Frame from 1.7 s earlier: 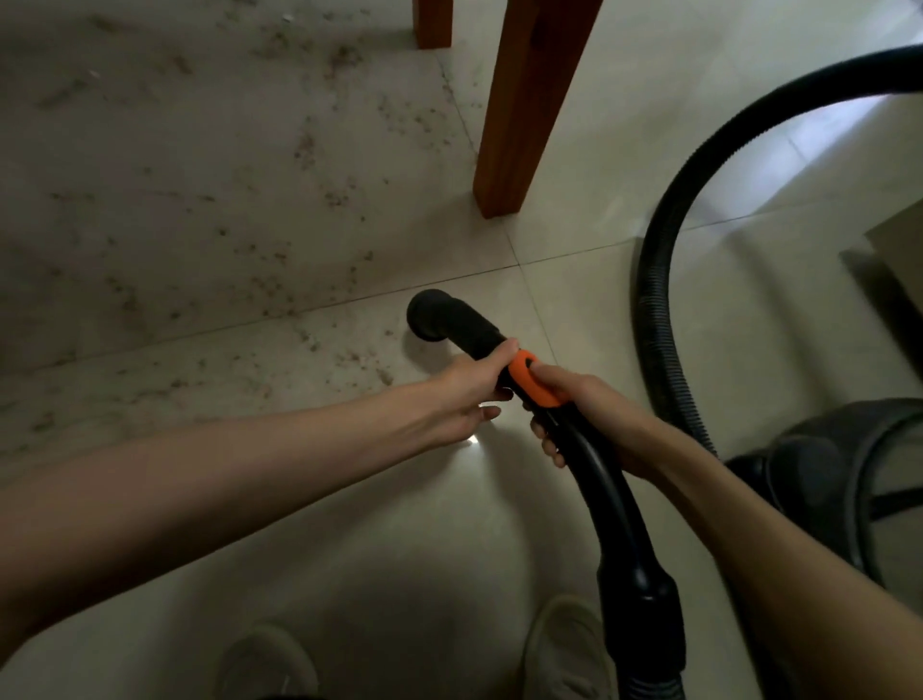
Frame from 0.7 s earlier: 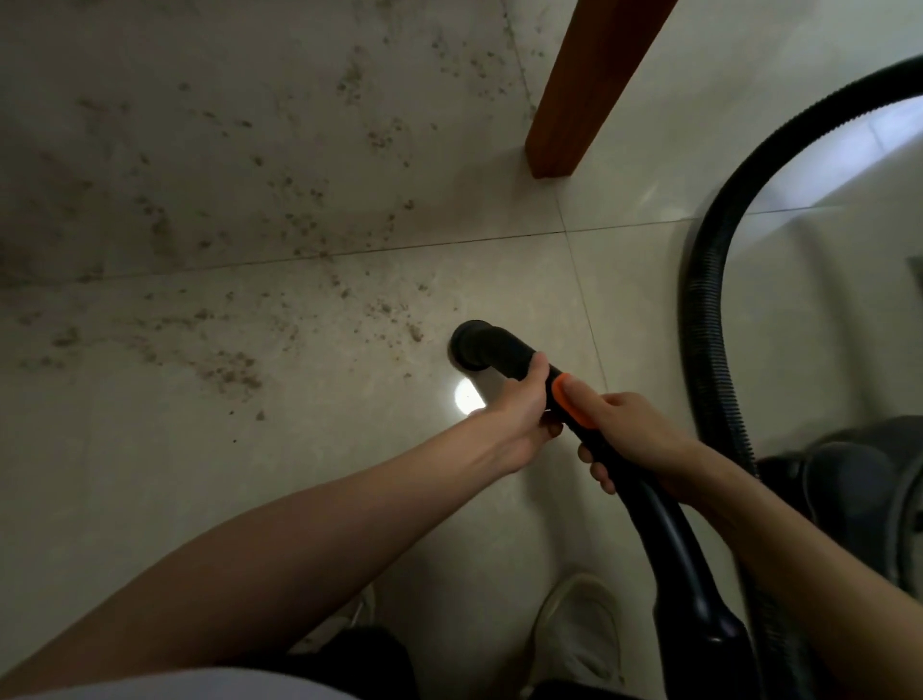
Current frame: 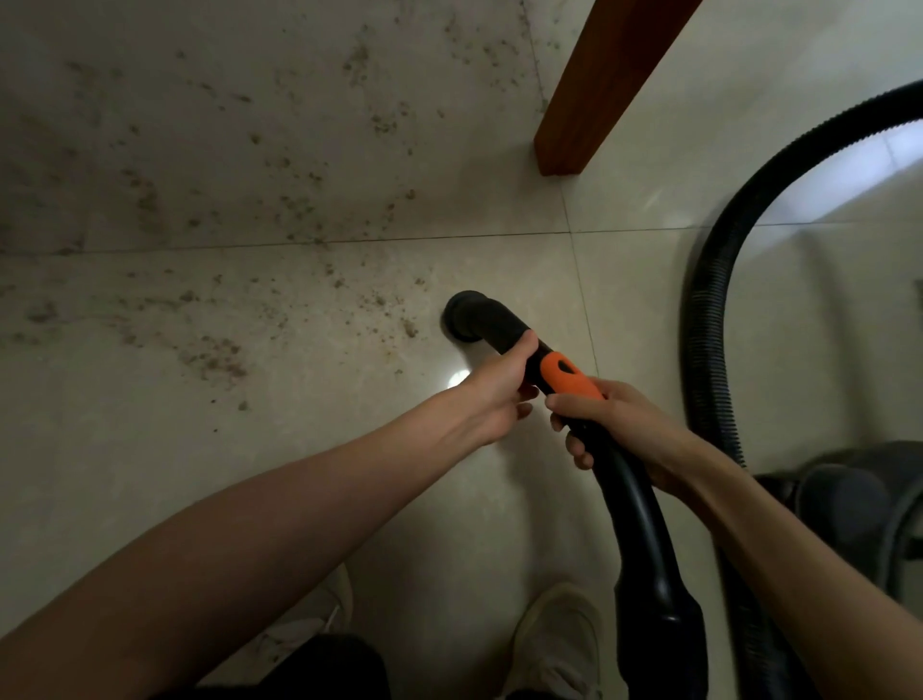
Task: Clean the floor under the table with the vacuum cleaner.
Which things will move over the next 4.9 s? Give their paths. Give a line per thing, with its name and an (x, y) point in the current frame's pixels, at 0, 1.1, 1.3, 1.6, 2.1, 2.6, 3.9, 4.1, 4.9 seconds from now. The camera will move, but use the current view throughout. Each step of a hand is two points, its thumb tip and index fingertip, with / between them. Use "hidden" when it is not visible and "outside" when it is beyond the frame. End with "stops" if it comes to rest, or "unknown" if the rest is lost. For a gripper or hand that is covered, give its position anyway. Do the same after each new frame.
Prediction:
black vacuum hose handle with orange slider and round nozzle: (588, 419) (569, 371) (571, 385) (585, 411) (581, 396) (557, 348) (552, 464) (546, 451) (534, 344)
left hand: (530, 331)/(542, 358) (531, 293)/(536, 319) (531, 308)/(540, 335) (547, 327)/(549, 354) (539, 316)/(539, 346) (514, 276)/(517, 301) (491, 391)/(501, 408) (487, 375)/(496, 392) (480, 279)/(480, 299)
right hand: (540, 406)/(540, 401) (529, 327)/(545, 328) (529, 344)/(548, 342) (544, 368)/(563, 364) (541, 354)/(552, 346) (516, 301)/(518, 318) (498, 424)/(500, 433) (492, 406)/(498, 421) (481, 299)/(499, 312)

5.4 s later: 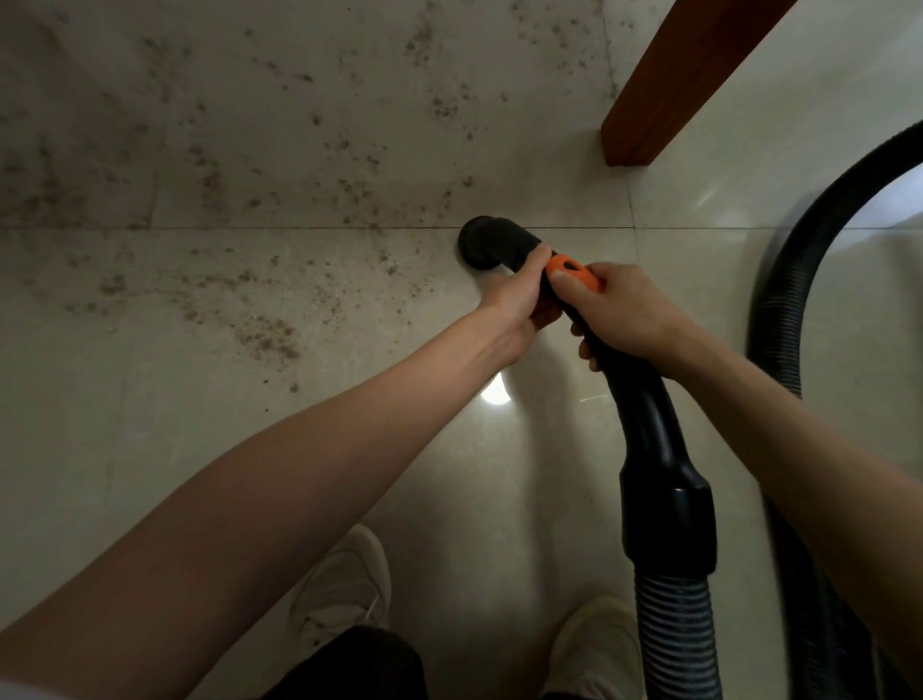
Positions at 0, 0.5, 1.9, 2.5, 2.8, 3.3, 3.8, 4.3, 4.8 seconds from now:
black vacuum hose handle with orange slider and round nozzle: (594, 320) (580, 336) (542, 324) (554, 363) (561, 424) (550, 461) (570, 517) (619, 539) (550, 441)
left hand: (548, 251)/(541, 272) (519, 267)/(523, 289) (489, 258)/(486, 278) (487, 300)/(496, 319) (488, 357)/(508, 372) (464, 399)/(494, 411) (489, 448)/(522, 465) (528, 463)/(559, 473) (476, 363)/(500, 376)
right hand: (549, 272)/(557, 295) (522, 284)/(532, 316) (490, 279)/(506, 310) (492, 321)/(513, 357) (501, 384)/(524, 421) (478, 429)/(511, 460) (503, 483)/(526, 509) (554, 504)/(578, 529) (489, 403)/(505, 417)

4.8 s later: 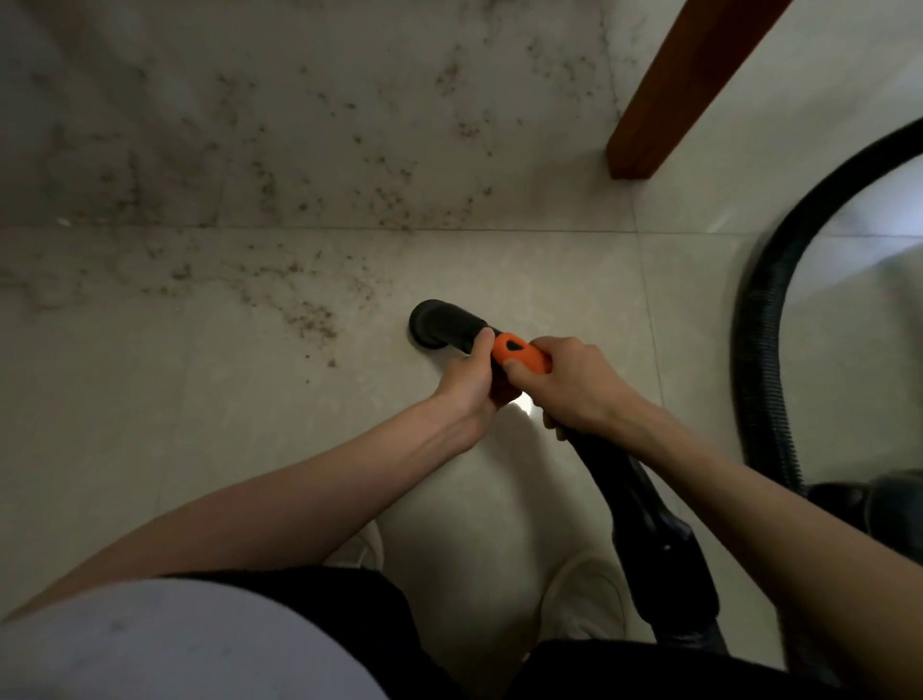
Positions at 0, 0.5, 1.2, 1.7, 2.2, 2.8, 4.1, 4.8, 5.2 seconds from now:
black vacuum hose handle with orange slider and round nozzle: (555, 397) (519, 322) (587, 241) (598, 225) (575, 228) (559, 185) (537, 234) (524, 256) (506, 252)
left hand: (492, 332)/(513, 347) (459, 266)/(480, 282) (536, 186)/(547, 212) (564, 170)/(558, 199) (534, 180)/(539, 199) (528, 133)/(522, 161) (504, 163)/(509, 198) (478, 188)/(485, 219) (460, 186)/(469, 213)
right hand: (503, 357)/(516, 373) (465, 276)/(481, 297) (538, 197)/(547, 225) (560, 179)/(563, 214) (531, 179)/(535, 216) (525, 135)/(531, 169) (504, 189)/(505, 235) (481, 208)/(488, 253) (464, 206)/(470, 252)

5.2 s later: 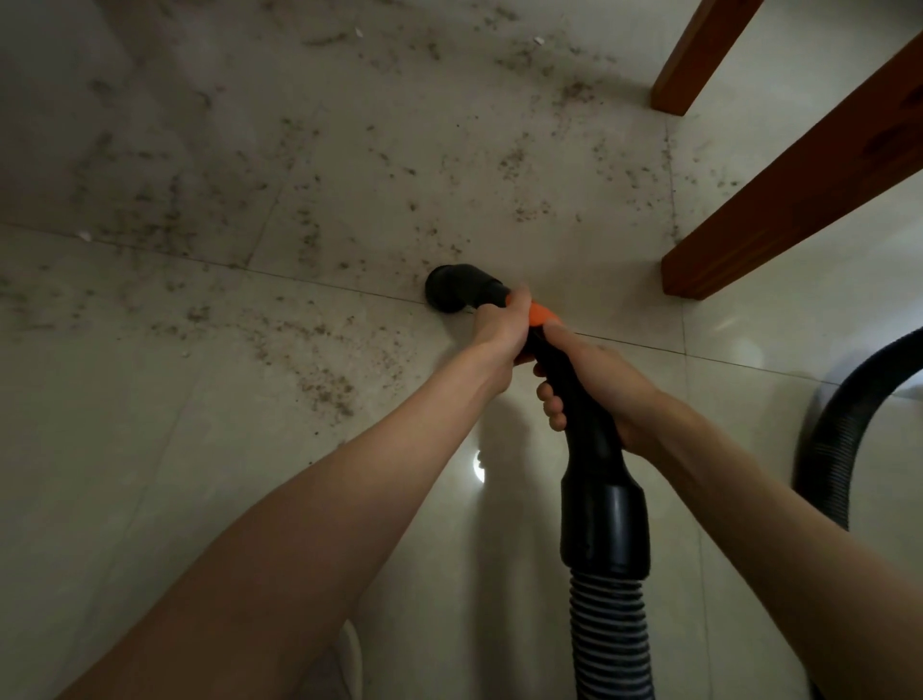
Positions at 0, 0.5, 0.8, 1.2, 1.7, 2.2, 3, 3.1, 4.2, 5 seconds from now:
black vacuum hose handle with orange slider and round nozzle: (565, 372) (562, 359) (519, 343) (477, 319) (554, 354) (570, 334) (494, 289) (501, 295) (579, 390) (458, 320)
left hand: (524, 288)/(525, 313) (523, 276)/(518, 294) (485, 260)/(488, 280) (448, 239)/(449, 258) (525, 271)/(527, 291) (548, 253)/(540, 280) (476, 216)/(474, 236) (481, 223)/(482, 242) (541, 307)/(548, 334) (424, 245)/(422, 267)
right hand: (535, 323)/(533, 373) (531, 309)/(527, 357) (490, 294)/(488, 339) (449, 270)/(449, 317) (530, 303)/(522, 350) (550, 284)/(538, 329) (475, 242)/(466, 287) (481, 248)/(472, 292) (553, 337)/(549, 392) (428, 270)/(430, 319)

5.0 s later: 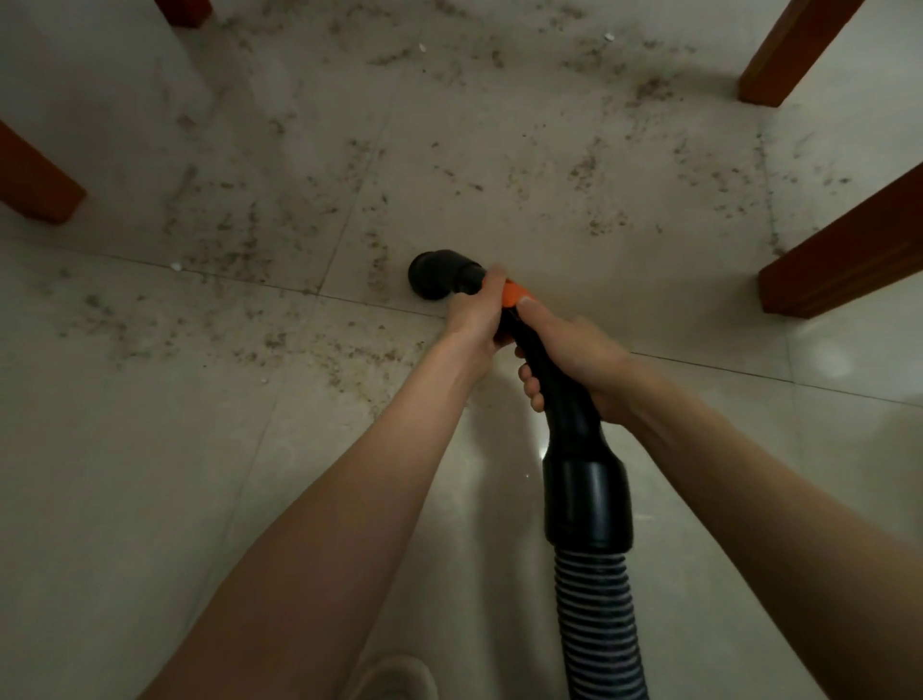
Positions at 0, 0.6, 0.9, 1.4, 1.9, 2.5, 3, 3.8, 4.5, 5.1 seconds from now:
black vacuum hose handle with orange slider and round nozzle: (541, 354) (521, 324) (510, 327) (617, 416) (683, 482) (622, 461) (547, 424) (503, 367) (514, 385) (628, 461)
left hand: (501, 271)/(501, 296) (479, 252)/(479, 275) (480, 249)/(473, 271) (570, 324)/(566, 347) (624, 377)/(618, 402) (565, 367)/(568, 390) (488, 331)/(503, 359) (463, 280)/(468, 305) (465, 301)/(466, 319) (577, 354)/(577, 367)
right hand: (511, 302)/(513, 355) (483, 273)/(484, 327) (480, 274)/(475, 325) (590, 371)/(592, 425) (659, 438)/(656, 495) (588, 422)/(597, 479) (505, 380)/(517, 434) (467, 320)/(476, 369) (477, 342)/(490, 390) (604, 407)/(599, 461)

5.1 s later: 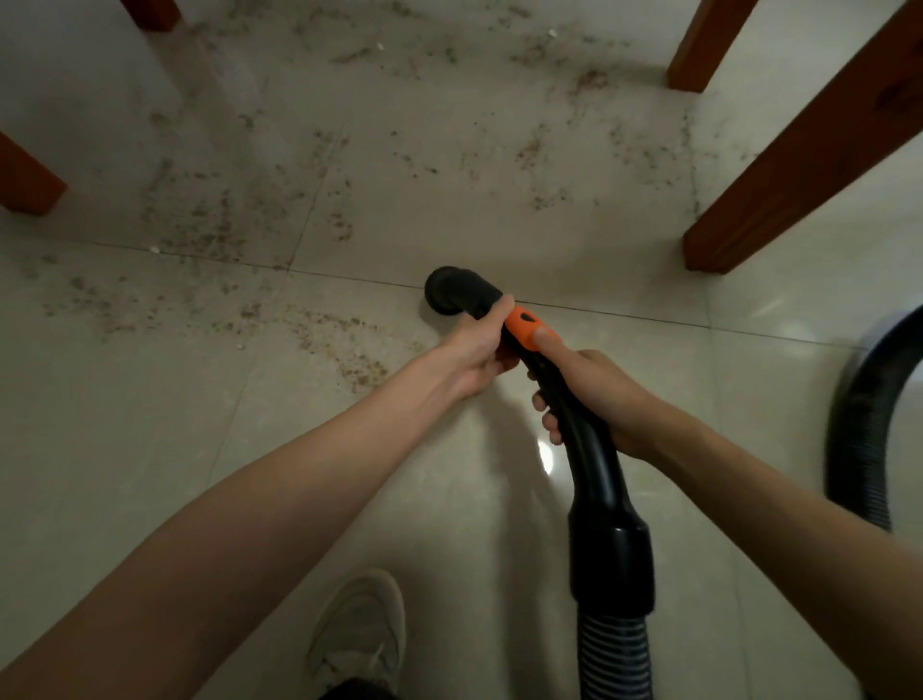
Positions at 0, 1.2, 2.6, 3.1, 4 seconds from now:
black vacuum hose handle with orange slider and round nozzle: (552, 382) (559, 426) (467, 335) (416, 315) (450, 360)
left hand: (511, 299)/(515, 313) (509, 347)/(514, 362) (401, 291)/(411, 302) (357, 263)/(373, 275) (398, 298)/(406, 312)
right hand: (521, 329)/(524, 379) (520, 375)/(534, 430) (401, 296)/(441, 344) (350, 276)/(385, 316) (392, 318)/(427, 366)

